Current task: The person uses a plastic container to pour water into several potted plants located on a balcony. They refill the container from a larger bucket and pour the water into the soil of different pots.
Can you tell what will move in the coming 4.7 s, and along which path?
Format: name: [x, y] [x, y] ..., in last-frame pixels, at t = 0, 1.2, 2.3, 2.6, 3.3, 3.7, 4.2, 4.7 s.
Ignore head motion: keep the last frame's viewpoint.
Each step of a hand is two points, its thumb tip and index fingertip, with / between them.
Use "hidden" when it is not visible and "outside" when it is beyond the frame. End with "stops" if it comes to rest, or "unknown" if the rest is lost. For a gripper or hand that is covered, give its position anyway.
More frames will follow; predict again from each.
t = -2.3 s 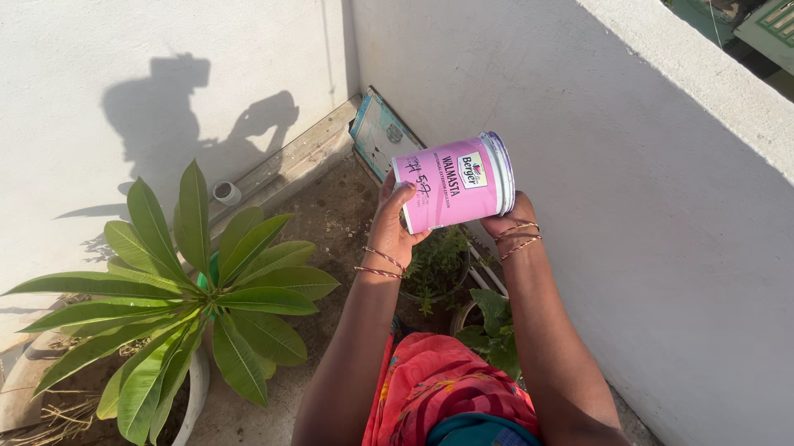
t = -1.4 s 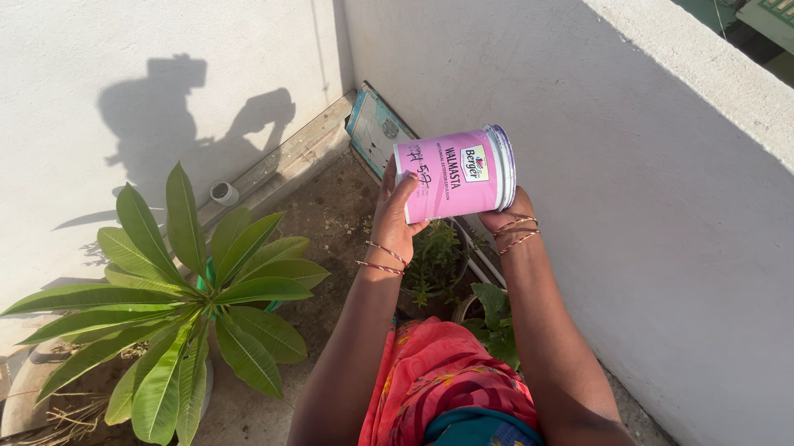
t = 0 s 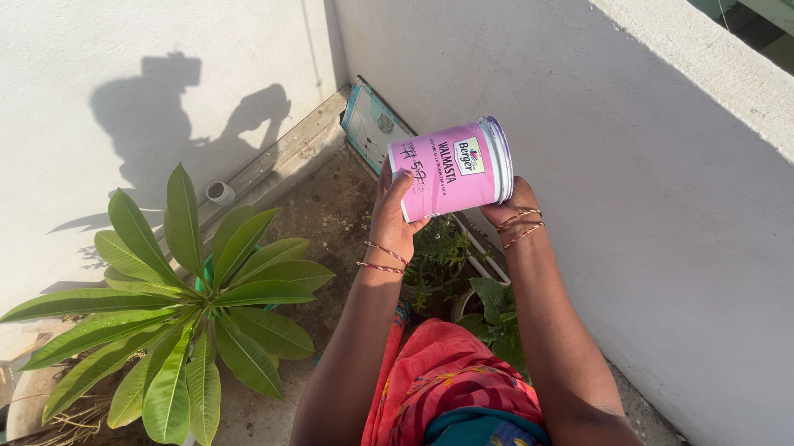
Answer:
pink paint container with purple inside: [452, 170] [452, 170] [458, 168] [458, 168] [451, 166] [446, 168] [416, 190] [335, 231]
left hand: [409, 174]/[394, 152] [411, 175]/[392, 151] [415, 172]/[396, 150] [418, 173]/[396, 151] [411, 175]/[389, 153] [407, 178]/[385, 154] [371, 224]/[385, 206] [299, 290]/[312, 263]
right hand: [501, 174]/[486, 169] [496, 173]/[483, 163] [501, 168]/[488, 155] [499, 165]/[488, 155] [495, 167]/[483, 155] [492, 170]/[479, 159] [464, 172]/[452, 145] [376, 195]/[358, 171]

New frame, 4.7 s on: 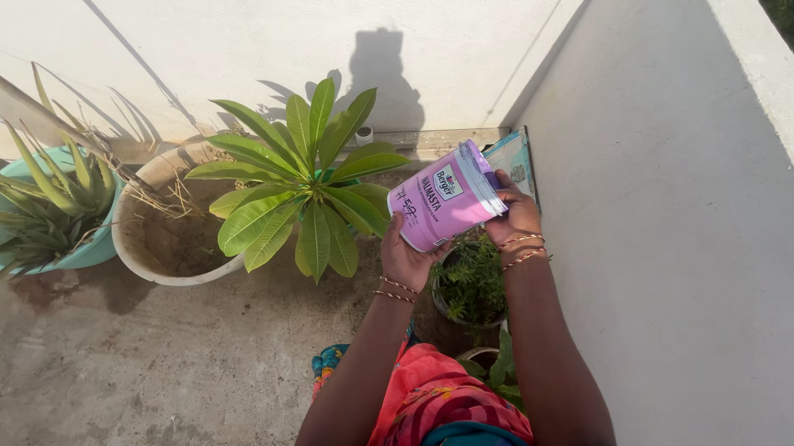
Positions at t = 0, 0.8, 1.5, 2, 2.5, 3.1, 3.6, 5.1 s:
pink paint container with purple inside: [447, 196] [287, 162] [255, 124] [235, 108] [225, 104] stops
left hand: [395, 212]/[415, 205] [227, 176]/[236, 164] [181, 123]/[186, 113] [167, 104]/[164, 100] [164, 103]/[154, 101] [167, 100]/[154, 96] [169, 101]/[152, 97] [175, 102]/[156, 93]
right hand: [496, 193]/[494, 168] [339, 150]/[333, 134] [316, 120]/[305, 113] [292, 104]/[280, 98] [274, 97]/[260, 91] [276, 93]/[261, 87] [272, 89]/[259, 85] [274, 98]/[258, 93]

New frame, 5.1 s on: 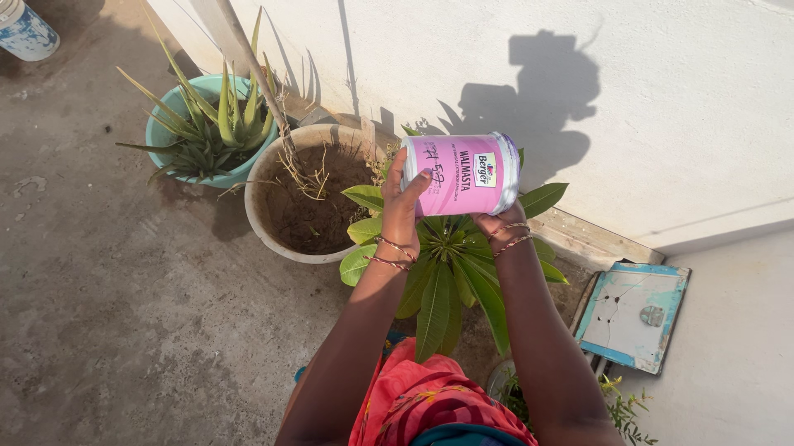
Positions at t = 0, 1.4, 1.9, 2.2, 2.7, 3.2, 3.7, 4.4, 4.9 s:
pink paint container with purple inside: [460, 175] [233, 234] outside outside outside outside outside outside outside
left hand: [427, 175]/[409, 149] [190, 283]/[231, 250] [67, 367]/outside outside outside outside outside outside outside
right hand: [497, 176]/[484, 166] [243, 261]/[254, 238] outside outside outside outside outside outside outside

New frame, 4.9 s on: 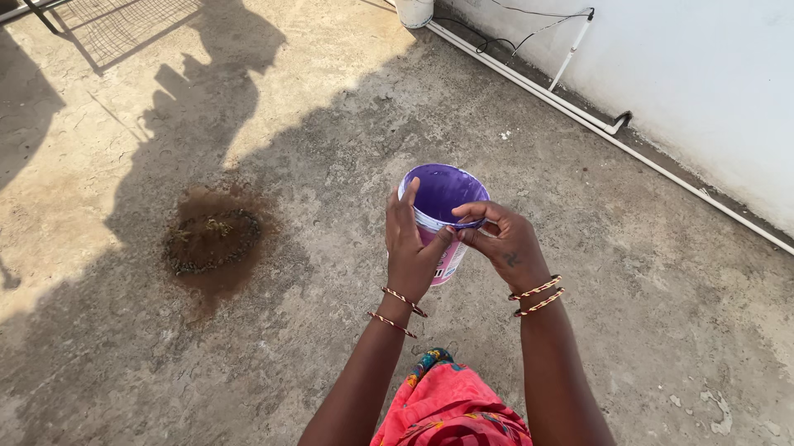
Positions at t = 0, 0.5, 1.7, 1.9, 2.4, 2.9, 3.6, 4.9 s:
pink paint container with purple inside: [443, 219] [425, 142] [410, 0] outside outside outside outside [411, 26]
left hand: [452, 230]/[413, 182] [436, 163]/[400, 117] [415, 8]/outside outside outside outside outside [395, 62]/[403, 55]
right hand: [458, 235]/[458, 215] [442, 163]/[440, 143] [417, 11]/outside outside outside outside outside [406, 35]/[408, 35]

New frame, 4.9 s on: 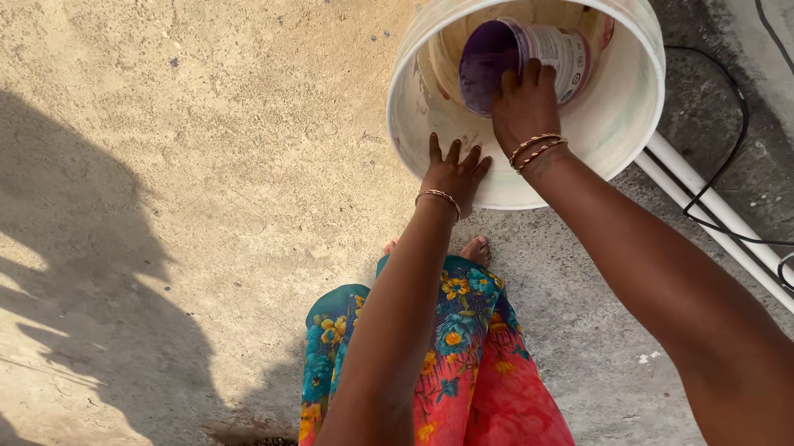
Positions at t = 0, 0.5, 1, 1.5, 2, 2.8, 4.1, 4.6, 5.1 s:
pink paint container with purple inside: [524, 66] [528, 51] [532, 56] [704, 128] outside hidden hidden hidden hidden
large white bucket: [526, 93] [515, 81] [615, 110] [672, 128] [672, 128] [672, 128] hidden hidden hidden
left hand: [462, 199]/[487, 161] [453, 168]/[495, 140] [504, 193]/[538, 172] [546, 244]/[569, 211] outside unknown
right hand: [503, 107]/[510, 99] [488, 71]/[483, 44] [541, 65]/[555, 45] [623, 196]/[672, 205] outside unknown

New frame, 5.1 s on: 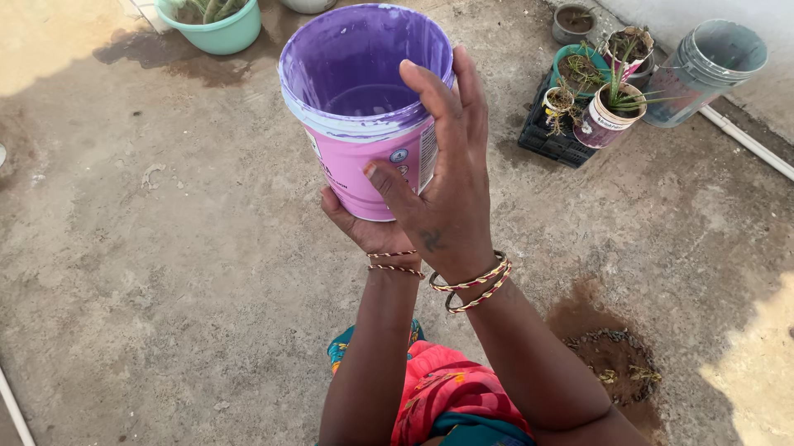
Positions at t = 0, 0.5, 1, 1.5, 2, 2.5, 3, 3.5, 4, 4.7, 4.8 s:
pink paint container with purple inside: [368, 111] [398, 1] outside outside outside outside outside outside outside outside outside
left hand: [320, 191]/[355, 133] [342, 77]/[384, 32] outside outside outside outside outside outside outside outside outside
right hand: [359, 171]/[416, 85] [388, 28]/outside outside outside outside outside outside outside outside outside outside

